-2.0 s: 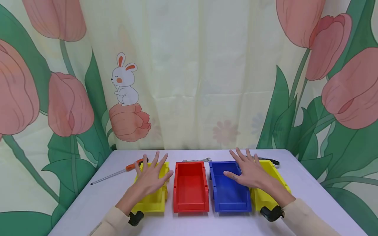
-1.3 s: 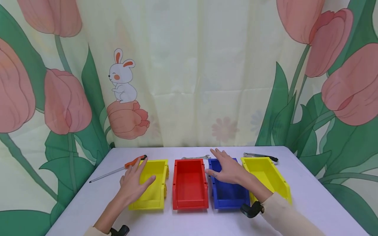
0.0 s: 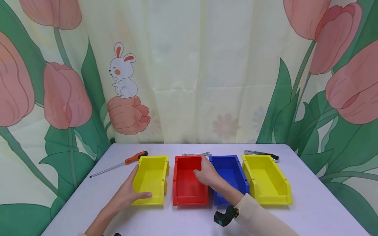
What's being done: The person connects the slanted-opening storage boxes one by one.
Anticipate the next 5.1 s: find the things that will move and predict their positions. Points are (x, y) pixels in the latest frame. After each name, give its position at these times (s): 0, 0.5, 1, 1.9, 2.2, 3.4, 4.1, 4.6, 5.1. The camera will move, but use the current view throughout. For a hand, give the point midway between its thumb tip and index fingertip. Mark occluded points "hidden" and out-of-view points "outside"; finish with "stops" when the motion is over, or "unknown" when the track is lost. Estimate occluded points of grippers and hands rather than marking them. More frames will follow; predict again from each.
red storage box: (191, 180) (191, 180) (190, 180) (187, 180) (187, 178) (182, 168) stops
right hand: (199, 164) (204, 165) (201, 167) (200, 167) (200, 163) (195, 154) stops

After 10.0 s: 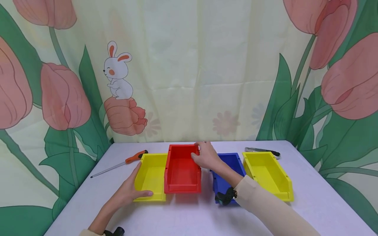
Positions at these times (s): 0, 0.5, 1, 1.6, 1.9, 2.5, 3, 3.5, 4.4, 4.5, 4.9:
right hand: (195, 150) (169, 161) (167, 162) (166, 164) (167, 164) (167, 164) (166, 165) (166, 166) stops

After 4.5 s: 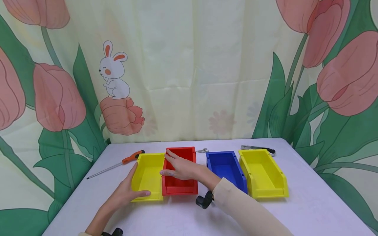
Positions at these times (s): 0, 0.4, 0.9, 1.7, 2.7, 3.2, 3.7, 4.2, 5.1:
left hand: (146, 178) (146, 177) (146, 177) (146, 177) (145, 176) (156, 169) (169, 177) (170, 179) (171, 180)

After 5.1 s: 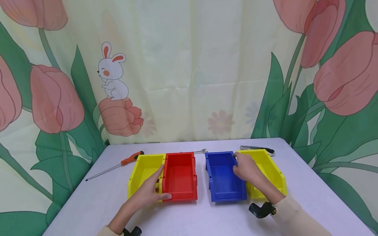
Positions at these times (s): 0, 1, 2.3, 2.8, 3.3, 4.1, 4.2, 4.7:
blue storage box: (225, 176) (218, 168) (214, 165) stops
right hand: (238, 162) (230, 153) (226, 151) (226, 151) (226, 151) (223, 151) (220, 149) (199, 155)

